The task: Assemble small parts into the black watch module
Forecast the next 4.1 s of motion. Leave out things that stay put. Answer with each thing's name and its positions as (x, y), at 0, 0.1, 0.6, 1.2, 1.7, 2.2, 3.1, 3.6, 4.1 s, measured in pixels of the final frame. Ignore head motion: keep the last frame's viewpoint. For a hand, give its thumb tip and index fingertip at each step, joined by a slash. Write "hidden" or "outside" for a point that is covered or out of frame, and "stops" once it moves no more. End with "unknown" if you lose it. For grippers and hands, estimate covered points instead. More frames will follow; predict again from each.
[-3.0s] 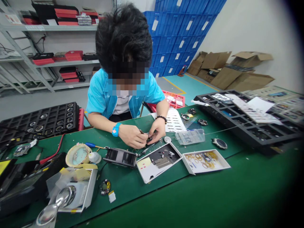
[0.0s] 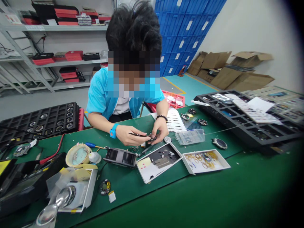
left hand: (146, 134)/(149, 137) (149, 131)/(152, 137) (143, 138)/(148, 138) (135, 136)/(142, 141) (133, 130)/(129, 129) (134, 127)/(129, 130) (141, 135)/(147, 140) (140, 139)/(146, 141) (143, 134)/(146, 136)
right hand: (150, 136)/(151, 145) (150, 136)/(151, 144) (150, 137)/(151, 145) (150, 136)/(151, 144) (149, 135)/(150, 143) (150, 136)/(151, 144) (152, 137)/(153, 145) (152, 137)/(152, 145) (153, 135)/(154, 139)

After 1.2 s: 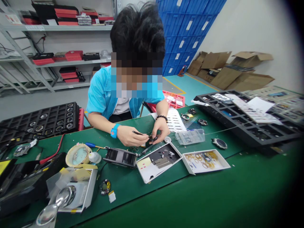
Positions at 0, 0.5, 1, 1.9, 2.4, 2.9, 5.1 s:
black watch module: (153, 139) (153, 138) (153, 137) (155, 140) (155, 139) (155, 134) (160, 129)
left hand: (136, 136)/(143, 141) (134, 130)/(130, 129) (135, 127)/(130, 130) (142, 135)/(149, 140) (141, 139)/(147, 141) (144, 134)/(148, 136) (146, 135)/(150, 137)
right hand: (151, 136)/(152, 144) (150, 135)/(151, 143) (151, 136)/(152, 144) (153, 137)/(154, 145) (153, 137)/(153, 145) (154, 135)/(155, 138) unknown

